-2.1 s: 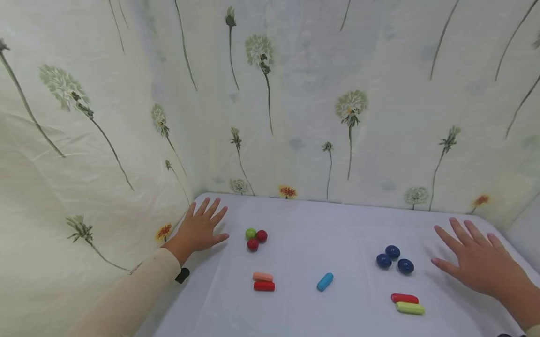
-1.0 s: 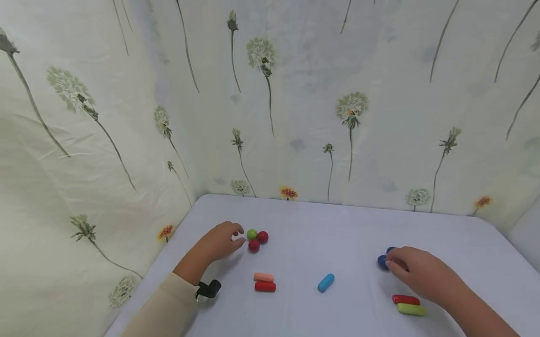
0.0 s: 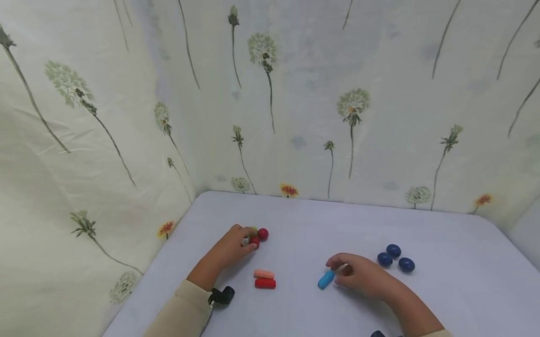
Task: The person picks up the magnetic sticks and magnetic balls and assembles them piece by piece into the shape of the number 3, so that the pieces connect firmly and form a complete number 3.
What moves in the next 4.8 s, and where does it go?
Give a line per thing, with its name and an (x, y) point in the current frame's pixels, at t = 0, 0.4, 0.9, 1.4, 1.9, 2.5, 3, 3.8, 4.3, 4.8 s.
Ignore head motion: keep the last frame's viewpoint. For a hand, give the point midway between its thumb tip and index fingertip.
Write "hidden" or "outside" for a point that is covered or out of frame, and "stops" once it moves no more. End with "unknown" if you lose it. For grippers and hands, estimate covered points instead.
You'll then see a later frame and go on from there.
red magnetic ball: (255, 242) (254, 243) (253, 244) (254, 248) (266, 250) (281, 248) (293, 251) (304, 256) stops
light blue magnetic stick: (326, 279) (326, 279) (324, 274) (322, 260) stops
left hand: (268, 238) (268, 241) (267, 243) (268, 247) (278, 248) (292, 246) (302, 248) (312, 252) stops
right hand: (339, 271) (336, 275) (336, 269) (335, 258) stops

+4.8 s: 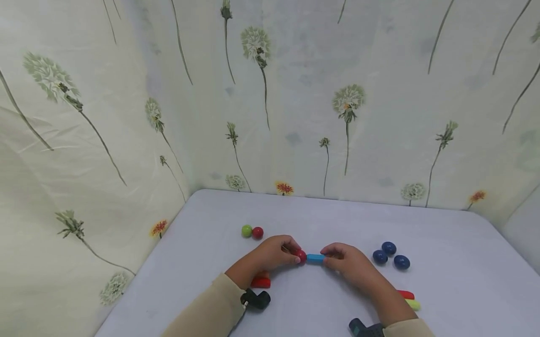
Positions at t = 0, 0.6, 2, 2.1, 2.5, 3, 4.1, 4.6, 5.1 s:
dark blue magnetic ball: (402, 263) (402, 263) (402, 263) (402, 263) (402, 263) (402, 262) (396, 258) (381, 253) (361, 256)
right hand: (330, 253) (336, 250) (404, 245) (409, 246) (409, 254) (406, 256) (400, 253) (386, 248) (367, 251)

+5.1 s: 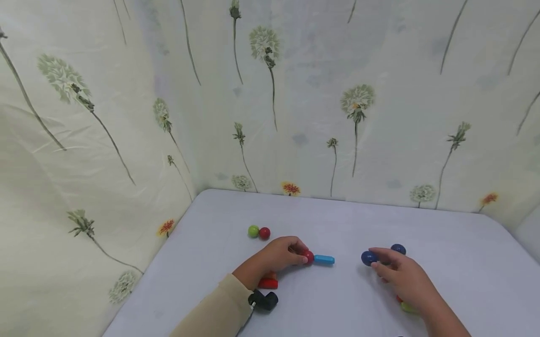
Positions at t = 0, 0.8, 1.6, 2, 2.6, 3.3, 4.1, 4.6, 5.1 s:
dark blue magnetic ball: (370, 258) (348, 259) (341, 261) stops
right hand: (375, 253) (356, 255) (348, 256) (348, 257) (359, 251) (381, 267) (404, 287) (403, 290) (402, 292)

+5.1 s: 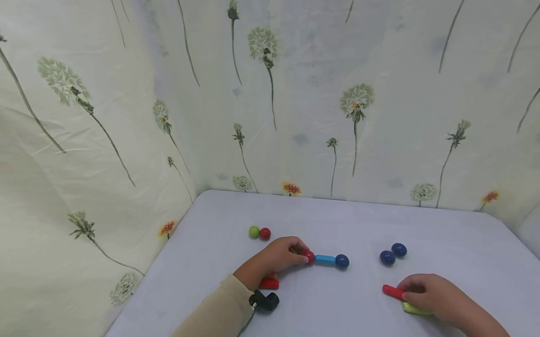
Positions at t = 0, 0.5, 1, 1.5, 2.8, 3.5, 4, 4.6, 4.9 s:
red magnetic stick: (395, 293) (387, 282) (379, 268) (372, 257) (345, 242) (338, 244) (339, 244) stops
right hand: (404, 291) (394, 281) (387, 269) (382, 258) (357, 242) (350, 244) stops

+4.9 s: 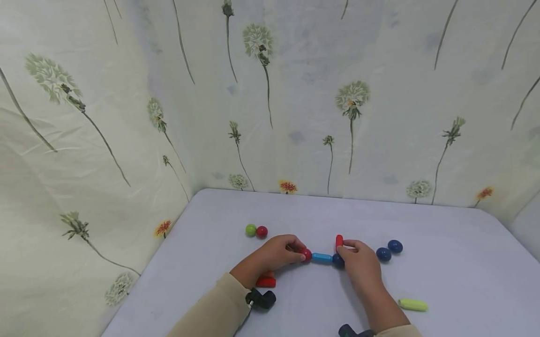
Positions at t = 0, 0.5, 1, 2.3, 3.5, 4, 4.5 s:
right hand: (349, 242) (348, 243) (348, 244) (352, 242) (364, 238) (382, 242) (385, 245)

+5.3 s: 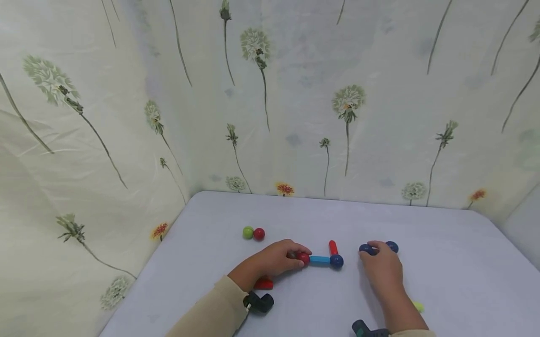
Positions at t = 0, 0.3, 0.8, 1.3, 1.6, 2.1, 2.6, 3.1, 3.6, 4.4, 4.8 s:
dark blue magnetic ball: (366, 250) (352, 244) (339, 236) (334, 234) stops
right hand: (373, 245) (360, 240) (347, 233) (342, 230) (341, 231) (341, 231) (345, 247) (344, 250) (346, 246) (370, 246) (381, 269)

